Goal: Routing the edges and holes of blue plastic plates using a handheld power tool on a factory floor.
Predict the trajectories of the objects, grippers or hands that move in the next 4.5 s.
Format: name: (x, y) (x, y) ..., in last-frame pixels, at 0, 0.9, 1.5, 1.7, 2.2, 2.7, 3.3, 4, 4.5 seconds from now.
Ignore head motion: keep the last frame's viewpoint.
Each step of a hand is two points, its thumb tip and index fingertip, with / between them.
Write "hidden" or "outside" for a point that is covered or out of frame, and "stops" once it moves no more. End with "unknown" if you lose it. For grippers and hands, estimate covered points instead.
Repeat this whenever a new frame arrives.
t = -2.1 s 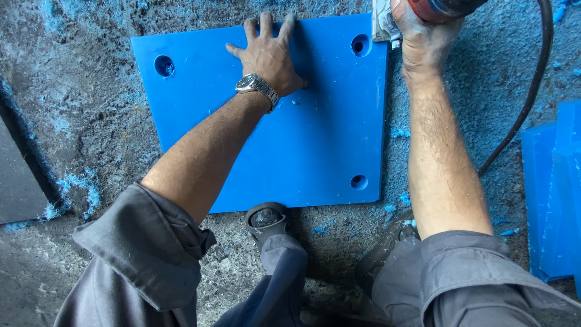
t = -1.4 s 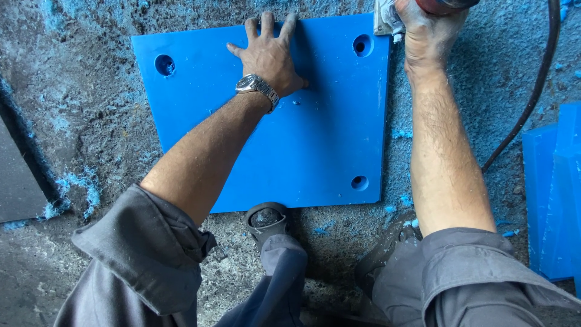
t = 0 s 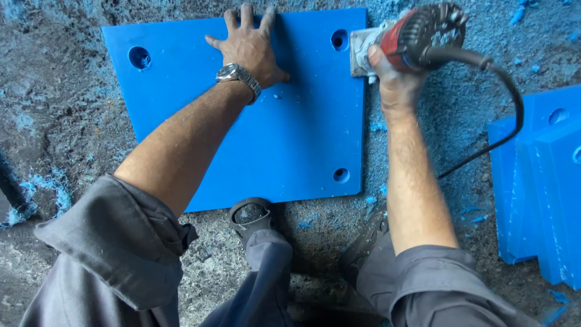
blue plastic plate with four corner holes: (247, 111) (247, 114) (283, 96) (271, 97) (261, 110) (254, 112) (260, 103) (325, 89) (313, 77)
red and black corded trim router: (409, 44) (478, 105) (538, 177) (536, 175) (490, 170) (498, 184) (447, 164) (468, 168) (477, 164)
left hand: (284, 75)/(271, 5) (354, 86)/(347, 41) (403, 114)/(407, 83) (386, 126)/(394, 96) (369, 148)/(377, 121) (358, 152)/(371, 122) (174, 103)/(132, 93) (319, 99)/(321, 65) (295, 203)/(321, 175)
right hand: (373, 53)/(398, 31) (438, 99)/(483, 76) (499, 161)/(554, 147) (493, 161)/(554, 145) (449, 166)/(511, 140) (461, 179)/(511, 151) (414, 169)/(462, 142) (432, 171)/(483, 144) (441, 164)/(489, 138)

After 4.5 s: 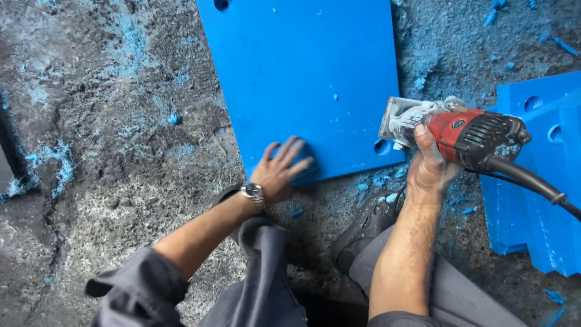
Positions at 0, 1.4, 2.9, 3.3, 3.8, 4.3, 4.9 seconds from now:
blue plastic plate with four corner holes: (304, 64) (271, 92) (270, 99) stops
red and black corded trim router: (451, 134) (414, 169) (364, 201) stops
left hand: (286, 189)/(311, 159) (319, 187)/(323, 166) (331, 204)/(339, 170) (331, 201)/(337, 171) (330, 199)/(335, 168) (325, 199)/(335, 167) (330, 198)/(338, 168)
right hand: (419, 134)/(461, 111) (385, 172)/(419, 152) (336, 201)/(361, 182) (334, 202)/(359, 183) (332, 202)/(354, 180) (332, 202)/(358, 183) (334, 201)/(361, 182)

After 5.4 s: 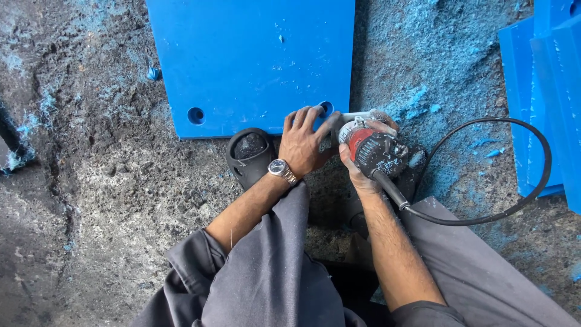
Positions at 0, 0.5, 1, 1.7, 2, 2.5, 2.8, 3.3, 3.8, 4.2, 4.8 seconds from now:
red and black corded trim router: (370, 148) (369, 143) (370, 140) (371, 133) (371, 128) (372, 123) (375, 119) (371, 123) (373, 119) (369, 116) (371, 107)
left hand: (332, 149)/(337, 111) (326, 147)/(324, 116) (326, 146)/(324, 119) (328, 140)/(324, 117) (329, 135)/(325, 118) (321, 130)/(322, 119) (324, 131)/(324, 117) (307, 121)/(302, 73) (298, 120)/(308, 41) (298, 120)/(313, 40) (302, 120)/(314, 39)
right hand: (338, 147)/(368, 123) (338, 144)/(369, 120) (338, 140)/(369, 117) (340, 133)/(370, 109) (340, 129)/(372, 104) (340, 124)/(373, 97) (341, 124)/(376, 94) (342, 129)/(374, 100) (344, 127)/(374, 98) (339, 120)/(370, 94) (342, 116)/(365, 95)

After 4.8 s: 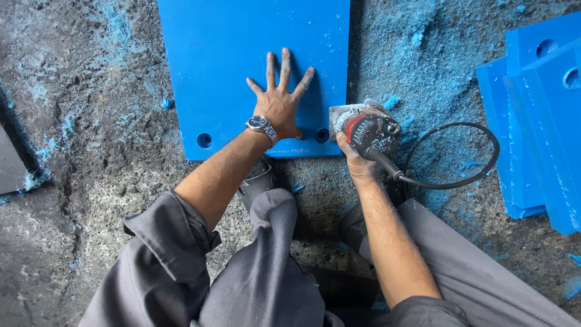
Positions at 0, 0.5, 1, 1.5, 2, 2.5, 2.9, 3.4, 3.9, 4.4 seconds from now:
red and black corded trim router: (365, 130) (366, 126) (366, 120) (370, 115) (368, 113) (363, 110) (364, 107) (355, 105) (358, 101) (362, 99)
left hand: (302, 140)/(313, 70) (306, 140)/(314, 69) (306, 140)/(314, 70) (301, 136)/(310, 70) (272, 113)/(281, 46) (273, 118)/(281, 48) (272, 118)/(282, 49) stops
right hand: (339, 138)/(360, 119) (340, 133)/(361, 115) (340, 127)/(360, 109) (344, 122)/(363, 105) (341, 119)/(366, 98) (339, 116)/(358, 99) (338, 114)/(356, 97) (334, 112)/(347, 98) (334, 108)/(351, 92) (340, 104)/(353, 92)

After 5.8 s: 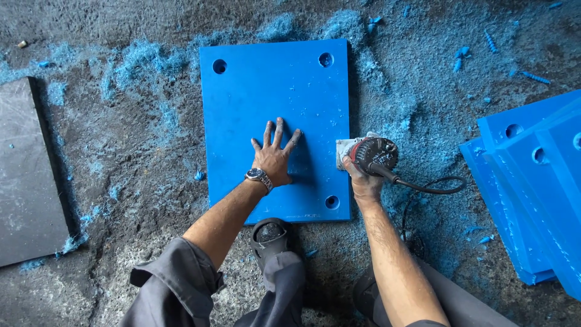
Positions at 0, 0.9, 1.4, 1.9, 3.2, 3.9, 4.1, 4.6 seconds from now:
red and black corded trim router: (367, 154) (363, 152) (366, 150) (367, 145) (366, 133) (366, 128) (366, 127) (367, 122)
left hand: (290, 183)/(300, 131) (262, 154)/(278, 104) (271, 161)/(284, 100) stops
right hand: (346, 162)/(356, 153) (344, 158)/(358, 146) (345, 155)/(361, 141) (346, 152)/(360, 139) (345, 141)/(358, 129) (346, 136)/(357, 126) (346, 134)/(359, 121) (346, 129)/(358, 120)

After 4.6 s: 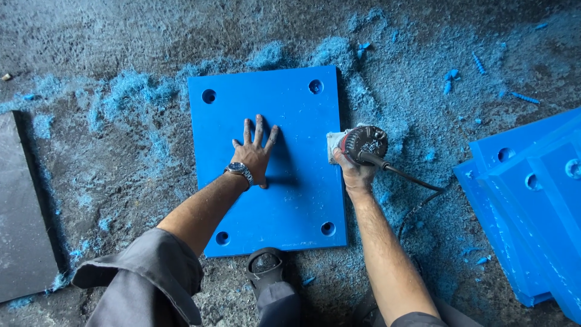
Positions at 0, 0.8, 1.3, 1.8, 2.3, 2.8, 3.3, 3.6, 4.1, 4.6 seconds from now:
red and black corded trim router: (358, 145) (358, 137) (357, 130) (358, 126) (358, 120) (358, 114) (359, 109) (358, 106) (360, 101) (357, 96)
left hand: (266, 189)/(277, 127) (266, 188)/(277, 127) (267, 188)/(278, 127) (267, 188)/(278, 128) (267, 188)/(278, 128) (267, 188)/(278, 128) (268, 188)/(280, 128) (268, 188)/(280, 128) (269, 188)/(280, 128) (283, 112)/(278, 100)
right hand: (337, 154)/(349, 143) (336, 144)/(354, 129) (336, 139)/(352, 124) (335, 135)/(353, 119) (335, 130)/(352, 116) (335, 123)/(353, 108) (336, 119)/(352, 104) (336, 115)/(353, 100) (337, 111)/(353, 95) (335, 106)/(352, 90)

